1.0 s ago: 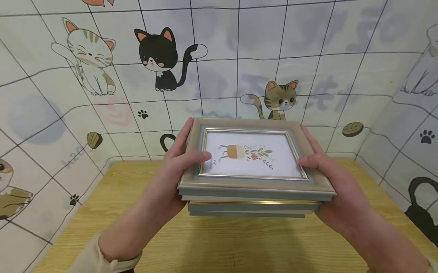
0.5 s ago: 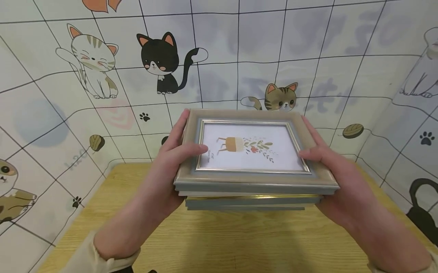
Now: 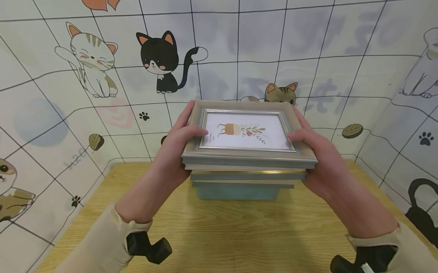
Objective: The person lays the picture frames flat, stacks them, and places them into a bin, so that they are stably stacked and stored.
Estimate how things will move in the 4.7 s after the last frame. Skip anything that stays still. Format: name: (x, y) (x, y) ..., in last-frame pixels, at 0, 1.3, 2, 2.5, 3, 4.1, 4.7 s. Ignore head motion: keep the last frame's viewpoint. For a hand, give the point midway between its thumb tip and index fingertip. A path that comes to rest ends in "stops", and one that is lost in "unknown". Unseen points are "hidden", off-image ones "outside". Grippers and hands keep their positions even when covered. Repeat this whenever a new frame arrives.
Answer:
stack of picture frames: (246, 142) (234, 139) (237, 141) (238, 144) (239, 145) (238, 146) hidden
left hand: (204, 115) (207, 126) (215, 128) (218, 134) stops
right hand: (291, 118) (264, 122) (263, 127) (263, 131) (262, 130) (257, 134) unknown

